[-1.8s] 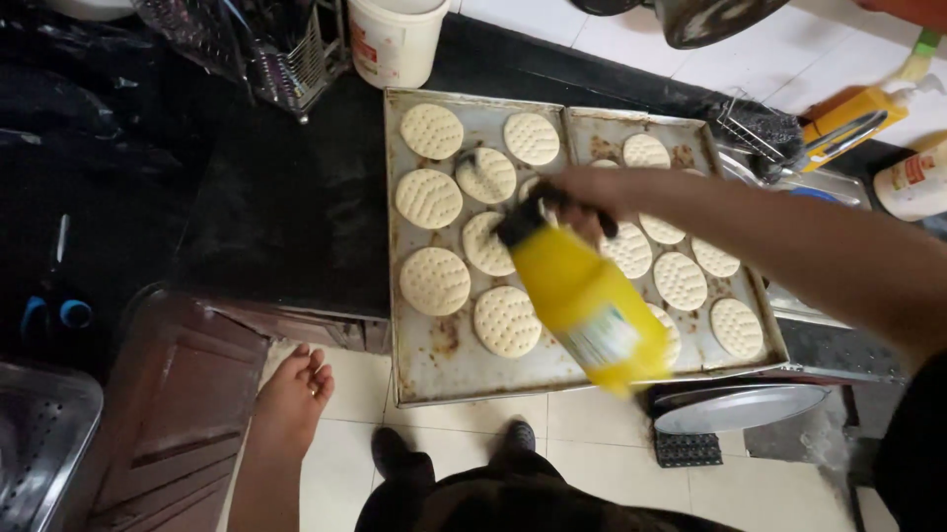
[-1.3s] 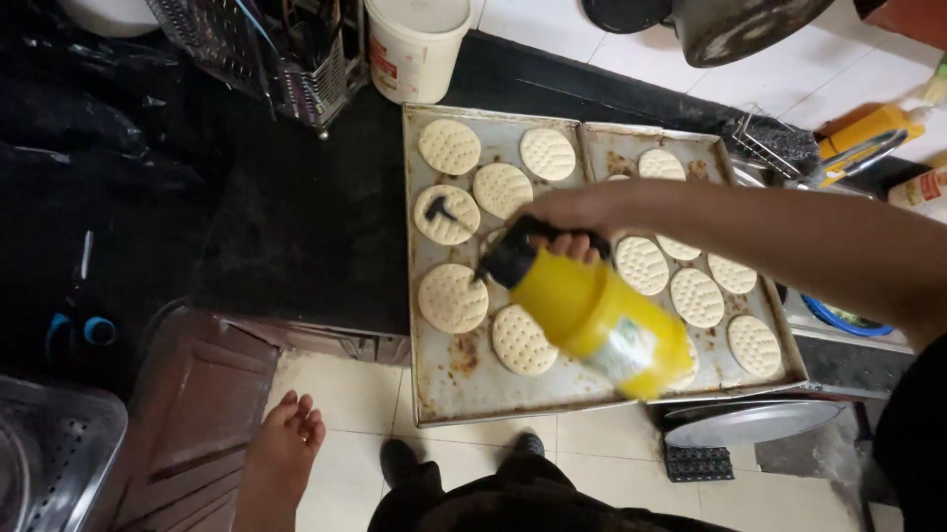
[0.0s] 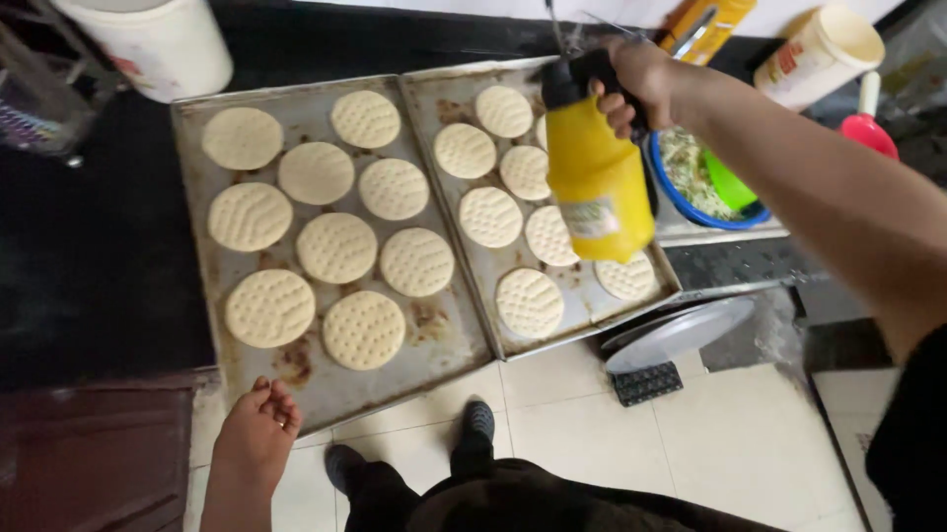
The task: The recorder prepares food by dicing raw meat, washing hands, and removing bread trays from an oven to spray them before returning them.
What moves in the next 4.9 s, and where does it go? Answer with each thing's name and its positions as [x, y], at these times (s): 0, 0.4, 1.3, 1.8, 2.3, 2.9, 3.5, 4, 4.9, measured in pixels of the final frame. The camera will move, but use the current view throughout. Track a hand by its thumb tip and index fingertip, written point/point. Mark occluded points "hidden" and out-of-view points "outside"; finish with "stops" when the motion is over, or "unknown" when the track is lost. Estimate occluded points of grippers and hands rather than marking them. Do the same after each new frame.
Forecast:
yellow pump spray bottle: [595, 166] [653, 255] [704, 263] [742, 310] outside stops
left hand: [265, 392]/[266, 390] [254, 390]/[265, 384] [321, 321]/[326, 318] [406, 342]/[414, 338] [494, 420]/[504, 420] outside outside outside outside
right hand: [592, 57]/[601, 92] [607, 151]/[635, 170] [715, 255]/[726, 276] [736, 325]/[731, 329] [691, 434]/[713, 436] outside outside outside outside

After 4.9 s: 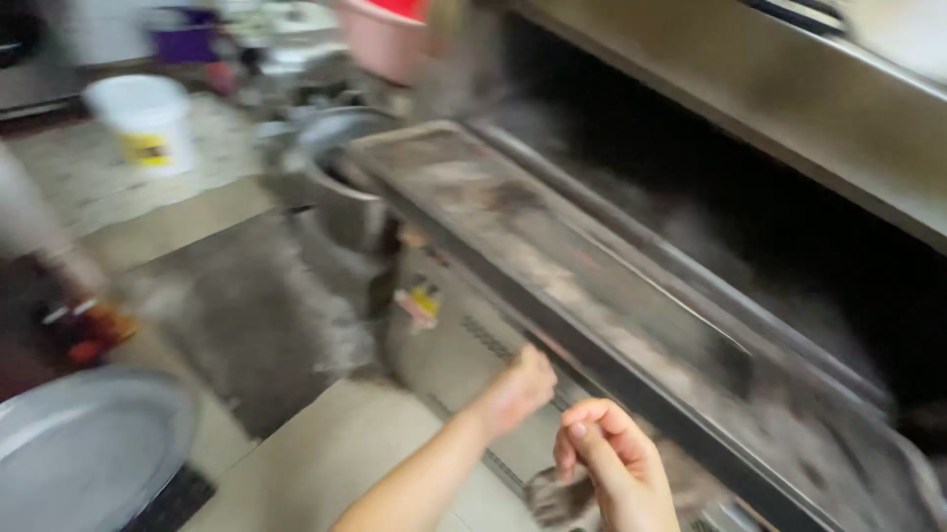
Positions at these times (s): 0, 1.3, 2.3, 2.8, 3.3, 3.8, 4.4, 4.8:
metal baking tray of dough rounds: outside outside outside outside hidden hidden [485, 170] [532, 148]
metal baking tray of dough rounds: outside outside outside [73, 516] outside outside [663, 367] [721, 282]
left hand: [535, 364]/[531, 361] outside outside outside unknown
right hand: [573, 427]/[561, 427] outside outside outside outside outside outside/[627, 509] [665, 414]/[684, 411]

